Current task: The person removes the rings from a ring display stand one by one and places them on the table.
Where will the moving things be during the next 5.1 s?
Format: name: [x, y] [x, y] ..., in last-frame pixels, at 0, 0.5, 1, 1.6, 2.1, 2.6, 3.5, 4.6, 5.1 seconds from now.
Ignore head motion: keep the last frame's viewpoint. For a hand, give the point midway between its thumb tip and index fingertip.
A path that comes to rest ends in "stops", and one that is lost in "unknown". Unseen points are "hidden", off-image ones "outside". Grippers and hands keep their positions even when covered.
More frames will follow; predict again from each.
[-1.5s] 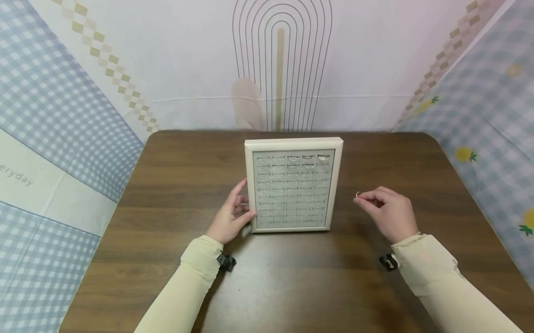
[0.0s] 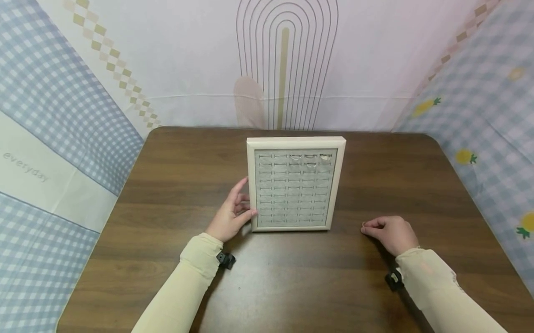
right hand: [363, 230] [365, 222] [361, 212] [350, 191] [339, 183] [329, 178] [318, 169] [313, 170] [314, 171]

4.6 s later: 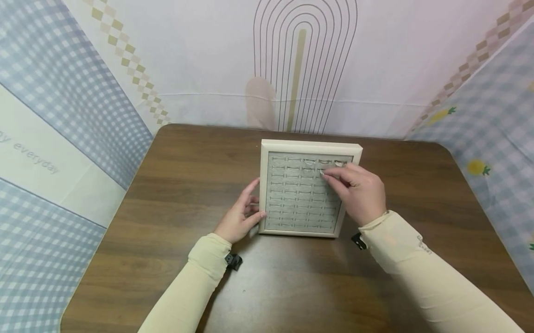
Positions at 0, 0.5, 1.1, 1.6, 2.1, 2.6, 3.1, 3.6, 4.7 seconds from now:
silver ring: [323, 173] [324, 174] [335, 181] [354, 196] [367, 212] [372, 221] stops
right hand: [325, 174] [327, 176] [335, 187] [353, 202] [366, 215] [371, 223] [372, 223] [371, 223] [363, 200]

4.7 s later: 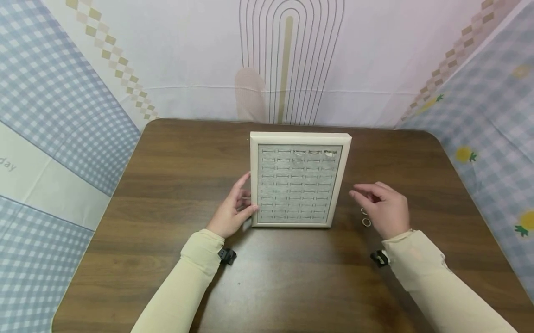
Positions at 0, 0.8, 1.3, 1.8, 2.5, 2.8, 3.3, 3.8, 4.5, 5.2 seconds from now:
wide shiny ring: [330, 154] [330, 154] [330, 154] [329, 155] [328, 155] [328, 156] [329, 158] [329, 159] [340, 167] [364, 191]
right hand: [354, 190] [344, 175] [339, 163] [333, 155] [330, 156] [331, 157] [331, 159] [332, 160] [339, 172] [364, 194]

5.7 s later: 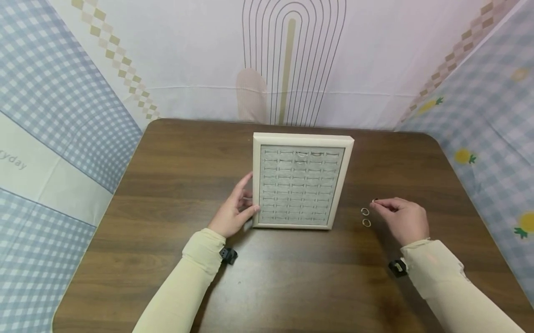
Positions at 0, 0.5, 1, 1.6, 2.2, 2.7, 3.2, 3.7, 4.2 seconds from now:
right hand: [373, 204] [377, 210] [374, 212] [374, 213] [371, 193] [352, 175] [334, 161] [327, 158] [321, 155]

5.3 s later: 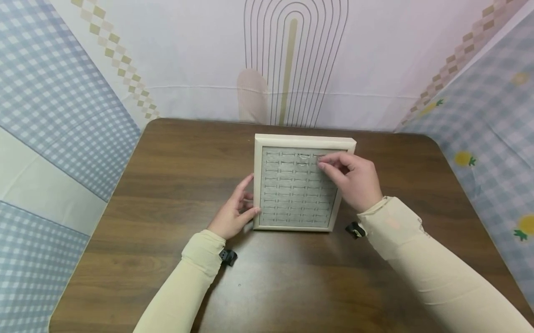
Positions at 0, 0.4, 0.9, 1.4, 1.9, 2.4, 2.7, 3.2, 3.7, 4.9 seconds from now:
thin silver ring: [319, 161] [329, 169] [354, 180] [370, 201] [377, 212] [378, 222] [377, 224] [378, 225] hidden hidden
right hand: [323, 163] [330, 172] [354, 185] [371, 205] [380, 217] [379, 224] [378, 226] [379, 220] [363, 197] [319, 171]

